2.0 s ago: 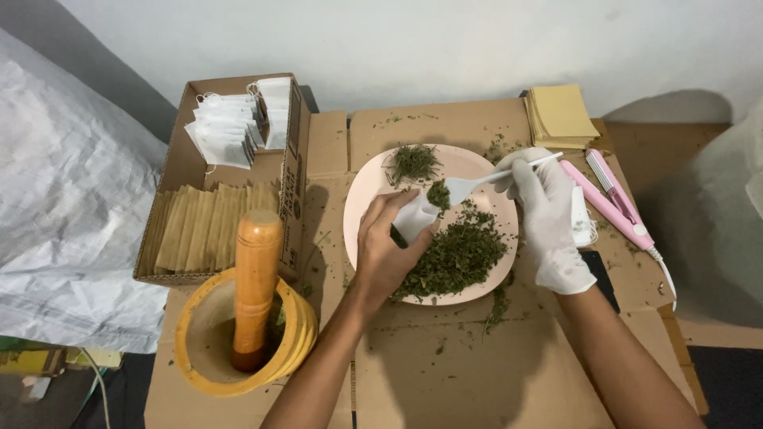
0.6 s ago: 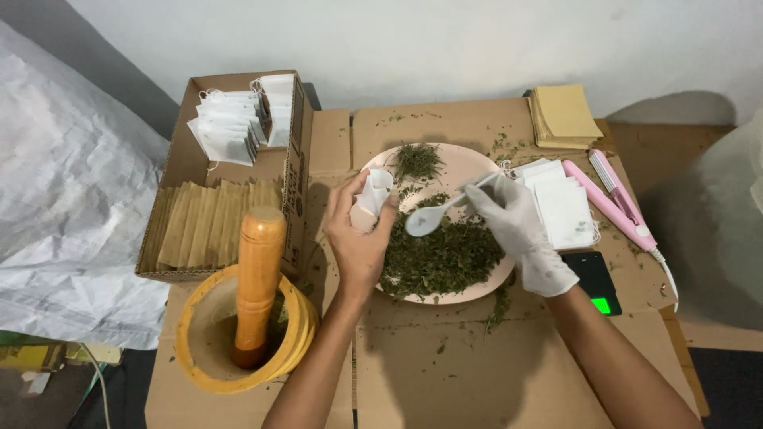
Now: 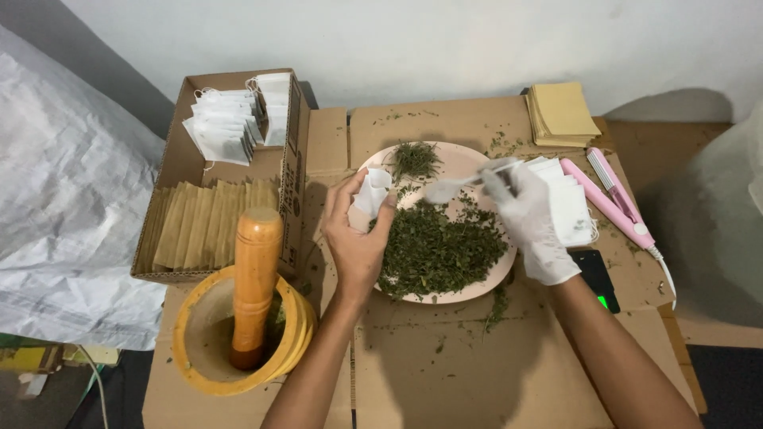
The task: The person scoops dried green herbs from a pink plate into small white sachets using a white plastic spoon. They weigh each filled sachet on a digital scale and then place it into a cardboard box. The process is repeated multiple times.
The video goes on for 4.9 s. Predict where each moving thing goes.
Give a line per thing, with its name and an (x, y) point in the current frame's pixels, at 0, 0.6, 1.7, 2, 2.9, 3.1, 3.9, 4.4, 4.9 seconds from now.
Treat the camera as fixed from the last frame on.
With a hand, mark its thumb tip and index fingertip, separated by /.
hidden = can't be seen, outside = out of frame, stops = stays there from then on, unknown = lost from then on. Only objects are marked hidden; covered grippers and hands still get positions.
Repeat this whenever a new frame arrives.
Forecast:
white plastic spoon: (467, 182) (439, 219) (503, 177) (480, 190) (461, 195) (423, 239) (452, 204) (435, 220) (489, 183)
small white sachet: (370, 197) (373, 198) (406, 209) (414, 216) (383, 197) (371, 196) (371, 197) (372, 197) (402, 207)
left hand: (395, 197)/(367, 169) (396, 198)/(368, 171) (427, 214)/(408, 184) (437, 224)/(419, 189) (401, 202)/(377, 170) (391, 195)/(363, 167) (396, 196)/(367, 169) (392, 200)/(367, 170) (423, 211)/(404, 180)
right hand: (487, 174)/(479, 173) (446, 204)/(443, 215) (530, 158)/(518, 165) (497, 181)/(490, 184) (479, 185)/(469, 188) (438, 224)/(432, 231) (460, 192)/(459, 197) (443, 205)/(442, 209) (508, 165)/(498, 174)

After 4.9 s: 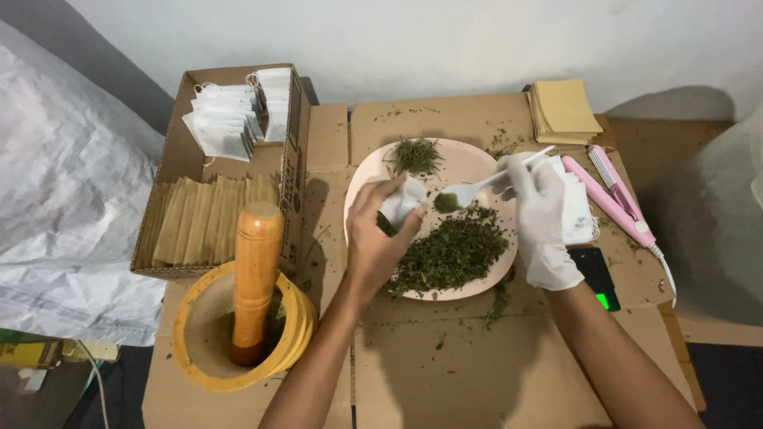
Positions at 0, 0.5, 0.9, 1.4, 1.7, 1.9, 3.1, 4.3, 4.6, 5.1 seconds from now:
white plastic spoon: (490, 180) (484, 190) (473, 216) (492, 174) (471, 187) (454, 200) stops
small white sachet: (403, 203) (420, 219) (426, 216) (387, 205) (384, 208) (384, 209) (437, 197) (426, 215) stops
left hand: (424, 207)/(406, 176) (442, 225)/(432, 188) (445, 224)/(432, 189) (378, 188)/(387, 174) (361, 184)/(390, 174) (359, 181)/(392, 174) (418, 210)/(427, 214) (426, 213)/(430, 210) (429, 216)/(427, 216) (422, 210)/(424, 210)
right hand: (510, 161)/(500, 170) (496, 179)/(496, 183) (463, 206)/(465, 203) (509, 166)/(501, 163) (483, 177)/(480, 177) (462, 187)/(463, 189) (459, 203)/(460, 197) (448, 210)/(451, 206) (445, 213)/(445, 213) (449, 214)/(449, 207)

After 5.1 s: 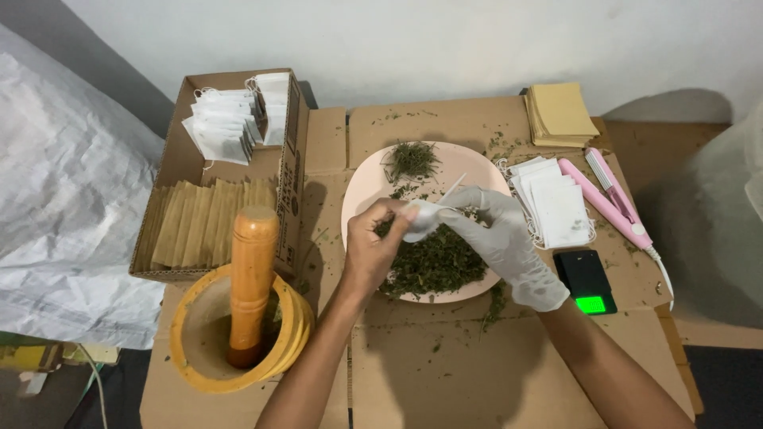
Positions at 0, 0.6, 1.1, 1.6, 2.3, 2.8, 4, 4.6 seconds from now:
small white sachet: (422, 218) (424, 220) (425, 234) (430, 246) (446, 245) (447, 240) (410, 217) (433, 233)
left hand: (417, 212)/(420, 211) (377, 197)/(426, 198) (399, 215)/(451, 224) (418, 225)/(460, 231) (451, 265)/(451, 220) (455, 254)/(451, 217) (425, 219)/(422, 220) (446, 238)/(445, 202)
right hand: (444, 215)/(444, 208) (457, 205)/(449, 210) (459, 215)/(449, 224) (458, 211)/(447, 225) (450, 211)/(443, 218) (446, 208)/(441, 207) (437, 227)/(438, 202) (450, 224)/(441, 221)

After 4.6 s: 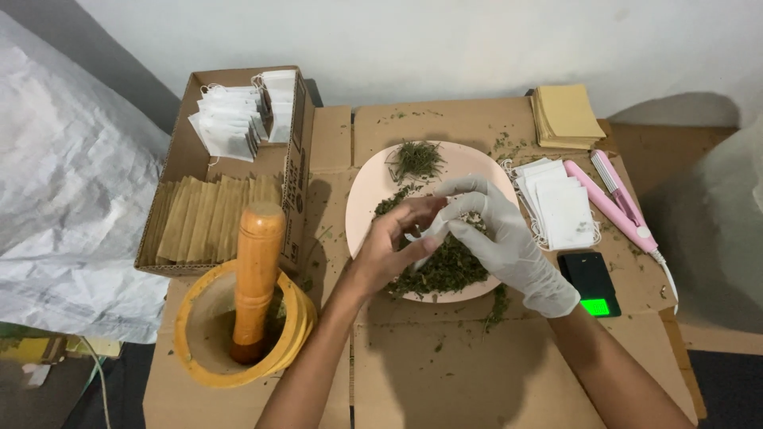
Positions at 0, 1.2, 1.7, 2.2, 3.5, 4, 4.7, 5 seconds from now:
white plastic spoon: hidden (434, 214) (445, 197) (445, 209) (445, 205) (454, 188) (436, 198) (429, 202)
small white sachet: (434, 234) (401, 205) (390, 202) (390, 203) (396, 206) (389, 205) (414, 221) (426, 221)
left hand: (446, 239)/(445, 202) (419, 215)/(403, 186) (408, 210)/(387, 183) (409, 211)/(387, 182) (407, 212)/(391, 183) (406, 211)/(386, 182) (403, 211)/(434, 194) (430, 221)/(438, 217)
right hand: (451, 224)/(442, 221) (449, 213)/(448, 204) (468, 192)/(466, 191) (461, 203)/(454, 202) (456, 209)/(460, 208) (462, 199)/(472, 209) (436, 229)/(435, 220) (447, 220)/(451, 214)

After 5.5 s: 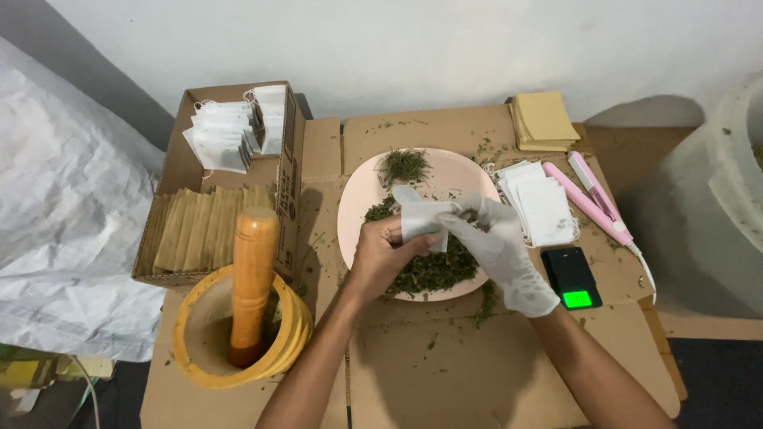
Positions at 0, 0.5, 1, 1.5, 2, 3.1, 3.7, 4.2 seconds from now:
white plastic spoon: (412, 197) (412, 197) (412, 197) (412, 197) (412, 197) (412, 197) (412, 197) (434, 202)
small white sachet: (426, 224) (538, 244) (610, 251) (610, 251) (610, 251) (613, 249) (426, 209) (398, 209)
left hand: (435, 235)/(437, 216) (513, 234)/(508, 238) (592, 231)/(581, 240) (596, 228)/(591, 226) (586, 221)/(586, 222) (602, 222)/(609, 211) (410, 208)/(414, 220) (392, 210)/(390, 222)
right hand: (433, 219)/(442, 215) (561, 251)/(575, 237) (626, 265)/(644, 252) (649, 260)/(661, 251) (650, 260)/(656, 254) (647, 258)/(638, 258) (467, 193)/(461, 186) (446, 204)/(448, 194)

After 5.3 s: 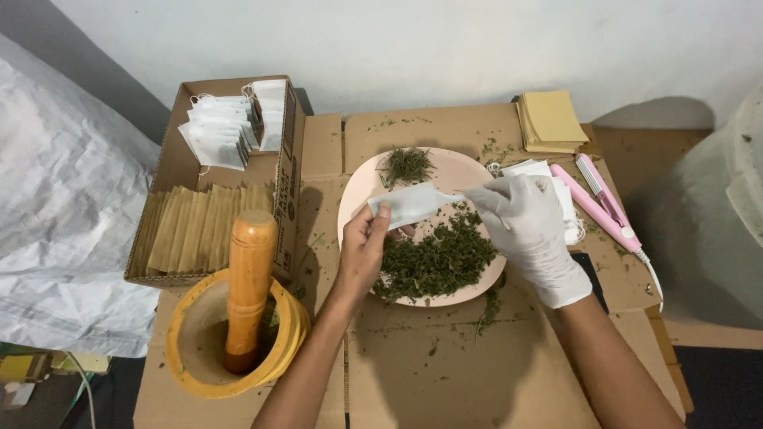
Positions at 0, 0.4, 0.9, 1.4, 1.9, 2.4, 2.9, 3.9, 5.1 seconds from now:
white plastic spoon: (459, 198) (448, 204) (442, 214) (437, 214) (457, 205) (454, 202) (455, 199) (442, 217) (459, 199)
small white sachet: (407, 205) (407, 209) (402, 216) (400, 218) (385, 208) (396, 206) (393, 206) (399, 221) (390, 204)
left hand: (384, 207)/(405, 210) (382, 207)/(406, 211) (373, 205)/(385, 188) (373, 206)/(392, 201) (354, 198)/(353, 183) (370, 207)/(384, 193) (366, 202)/(371, 189) (369, 207)/(384, 199) (355, 199)/(379, 186)
right hand: (483, 197)/(477, 191) (469, 204)/(462, 202) (461, 211)/(455, 210) (455, 215)/(446, 212) (474, 208)/(469, 201) (476, 206)/(467, 200) (479, 209)/(472, 200) (459, 212)/(454, 212) (469, 206)/(468, 198)

